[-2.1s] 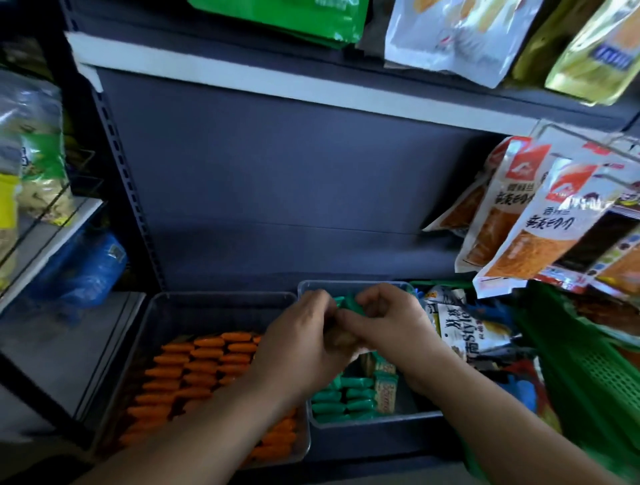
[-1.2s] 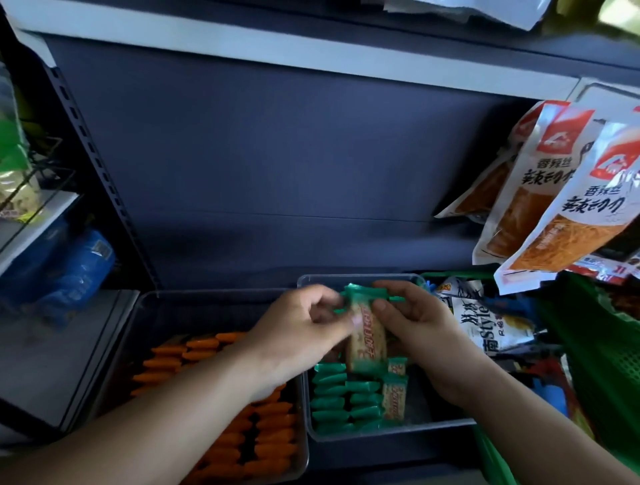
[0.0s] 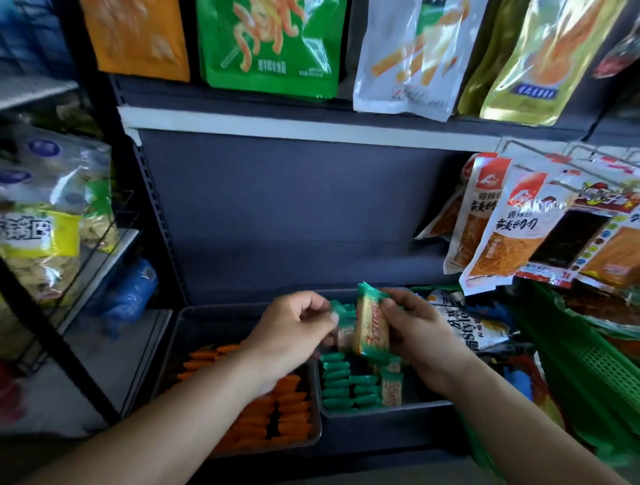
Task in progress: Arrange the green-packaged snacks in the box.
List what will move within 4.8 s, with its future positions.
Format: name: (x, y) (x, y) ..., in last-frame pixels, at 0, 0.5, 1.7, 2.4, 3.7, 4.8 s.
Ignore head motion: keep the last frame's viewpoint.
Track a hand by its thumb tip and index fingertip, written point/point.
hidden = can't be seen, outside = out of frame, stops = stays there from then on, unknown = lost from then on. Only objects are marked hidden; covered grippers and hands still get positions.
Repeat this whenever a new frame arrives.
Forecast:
green-ended cracker packet: (372, 323) (161, 407) hidden hidden hidden hidden
green-ended cracker packet: hidden hidden hidden (348, 327) (371, 331) (368, 313)
left hand: (332, 317)/(336, 320) (140, 429)/(133, 412) (184, 442)/(180, 434) (346, 324)/(341, 312) (354, 300)/(359, 304) (378, 316)/(368, 312)
right hand: (383, 303)/(375, 298) (171, 369)/(177, 360) (200, 417)/(214, 421) (373, 318)/(377, 326) (375, 311)/(372, 306) (381, 310)/(377, 291)

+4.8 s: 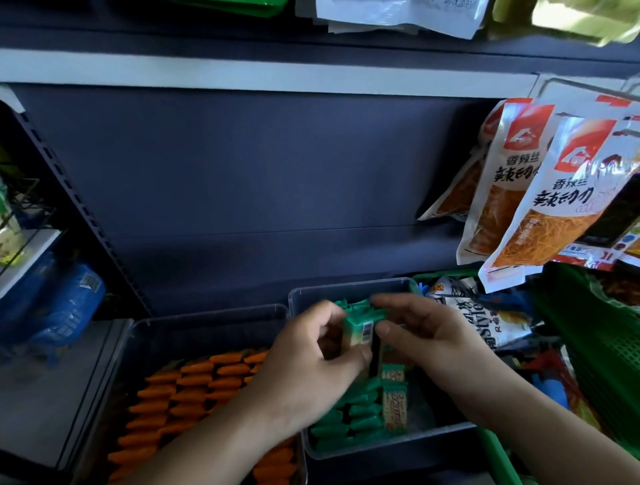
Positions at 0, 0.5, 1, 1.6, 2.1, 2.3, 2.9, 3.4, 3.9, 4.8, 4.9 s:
green-ended cracker packet: (360, 338) (371, 337) (369, 337) (368, 336) (353, 345) (354, 352) (362, 385) stops
green-ended cracker packet: hidden hidden hidden hidden hidden (332, 327) (332, 327) (334, 325) (321, 325) (347, 342) (348, 336)
left hand: (375, 343)/(360, 336) (379, 360)/(367, 345) (392, 375)/(374, 329) (347, 343)/(356, 318) (339, 333)/(347, 312) (319, 341)/(327, 319) (307, 344)/(309, 328) (297, 336)/(299, 321) (307, 325)/(300, 318) (341, 363)/(339, 345) (345, 365)/(344, 347)
right hand: (379, 329)/(373, 302) (387, 318)/(384, 308) (377, 321)/(393, 321) (384, 327)/(382, 309) (354, 345)/(343, 312) (361, 362)/(355, 348) (344, 348)/(352, 350) (338, 319)/(340, 300) (328, 316)/(334, 304) (362, 315)/(362, 310) (363, 311)/(362, 306)

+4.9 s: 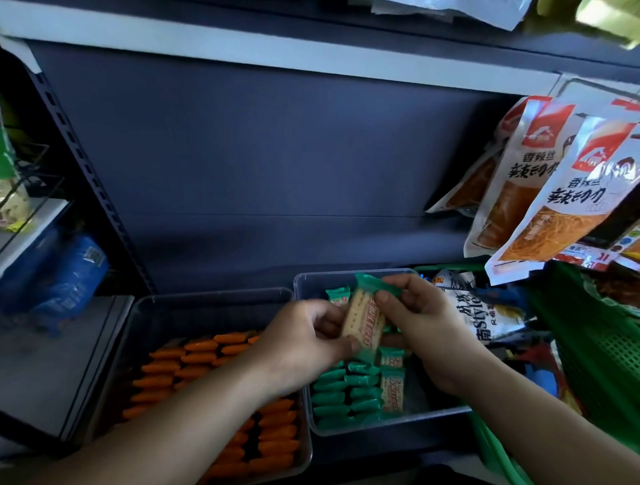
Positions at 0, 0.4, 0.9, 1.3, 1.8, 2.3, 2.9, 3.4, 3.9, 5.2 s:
green-ended cracker packet: (365, 319) (363, 325) (360, 325) (366, 330) (365, 323) (362, 348) (358, 339) (360, 360) stops
green-ended cracker packet: (338, 297) (338, 297) (338, 297) (338, 297) (338, 297) (338, 297) (338, 297) (338, 297) (336, 299) (372, 348)
left hand: (358, 347)/(358, 330) (367, 340)/(348, 318) (362, 324)/(357, 321) (362, 351)/(362, 328) (361, 351)/(350, 319) (363, 325)/(361, 335) (309, 318)/(316, 308) (311, 327)/(313, 318) (302, 317)/(304, 309) (357, 366)/(356, 346)
right hand: (378, 296)/(376, 292) (373, 309)/(378, 308) (370, 322)/(365, 306) (376, 307)/(376, 299) (377, 303)/(386, 298) (379, 326)/(370, 315) (365, 338)/(360, 328) (344, 317)/(344, 316) (342, 321)/(342, 303) (380, 310)/(382, 304)

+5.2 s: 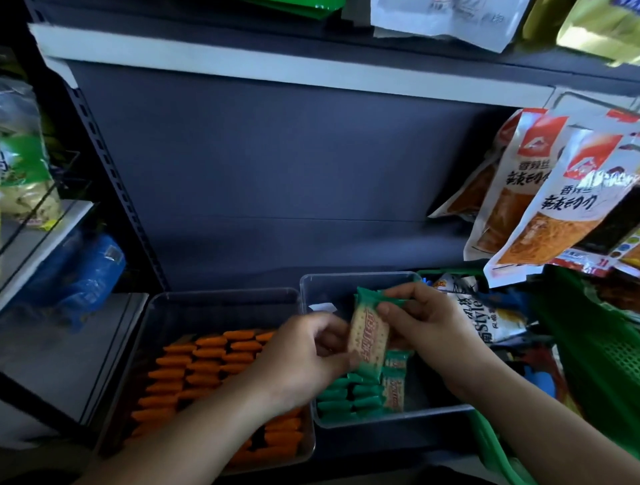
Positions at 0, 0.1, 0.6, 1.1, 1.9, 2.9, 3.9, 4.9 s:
green-ended cracker packet: (370, 334) (367, 327) (349, 318) (362, 353) (367, 327) (352, 346) hidden hidden
green-ended cracker packet: (394, 392) (394, 392) (394, 392) (394, 392) (394, 392) (394, 392) (400, 380) (398, 342)
left hand: (358, 358)/(357, 339) (353, 350)/(354, 333) (363, 333)/(347, 323) (360, 314)/(353, 326) (361, 351)/(369, 332) (340, 343)/(337, 317) (369, 361)/(369, 338) (390, 370)/(389, 347)
right hand: (380, 307)/(383, 301) (381, 305)/(380, 300) (365, 317)/(364, 299) (366, 324)/(362, 315) (378, 314)/(369, 295) (358, 339)/(355, 337) (405, 376)/(408, 362) (416, 318)/(419, 315)

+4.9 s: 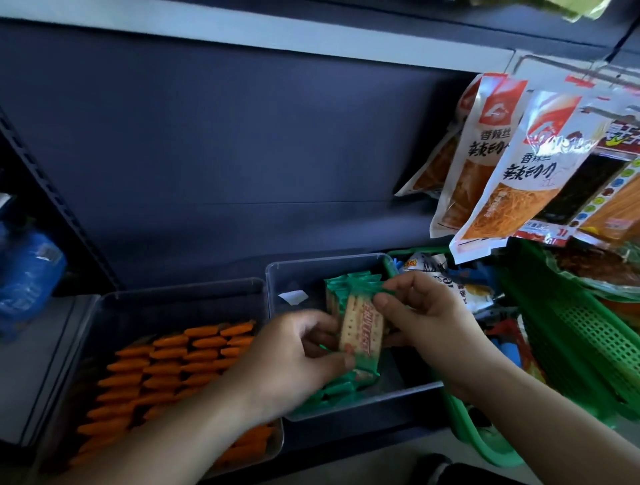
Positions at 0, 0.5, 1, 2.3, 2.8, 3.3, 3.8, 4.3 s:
green-ended cracker packet: (362, 328) (356, 335) (348, 345) (386, 349) (380, 391) stops
green-ended cracker packet: hidden hidden hidden hidden (364, 355) (364, 363) (367, 349) (346, 369)
left hand: (353, 358)/(352, 334) (362, 350)/(343, 316) (357, 328)/(352, 309) (375, 349)/(381, 332) (343, 345)/(340, 322) (334, 350)/(334, 335) (356, 337)/(350, 311) (344, 328)/(338, 332)
right hand: (379, 301)/(382, 298) (368, 318)/(370, 301) (360, 322)/(353, 302) (396, 334)/(393, 327) (369, 372)/(376, 381) (356, 353)/(365, 339) (364, 340)/(373, 324) (361, 332)/(363, 324)

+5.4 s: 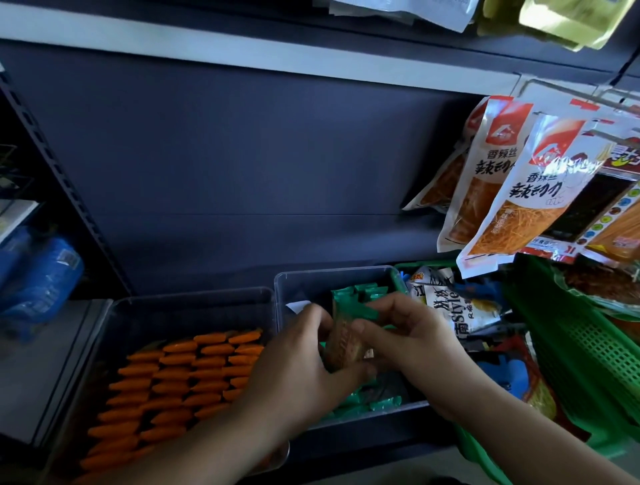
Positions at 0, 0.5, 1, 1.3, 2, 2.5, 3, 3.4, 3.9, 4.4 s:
green-ended cracker packet: (347, 337) (355, 350) (369, 336) (380, 347) (386, 374) (379, 389) stops
green-ended cracker packet: hidden hidden hidden hidden (365, 355) (365, 355) (370, 351) (360, 372) (351, 342) (361, 331)
left hand: (374, 363)/(342, 328) (362, 324)/(352, 338) (362, 380)/(363, 334) (399, 374)/(370, 344) (346, 358)/(342, 328) (348, 354)/(342, 322) (345, 350)/(344, 325) (362, 329)/(361, 319) (349, 327)/(341, 310) (376, 359)/(348, 340)
right hand: (357, 326)/(362, 320) (368, 334)/(363, 303) (387, 315)/(382, 312) (386, 331)/(396, 333) (385, 367)/(386, 363) (369, 344)/(368, 340) (368, 345)/(371, 331) (363, 354)/(363, 326) (369, 314)/(368, 310) (375, 309)/(384, 307)

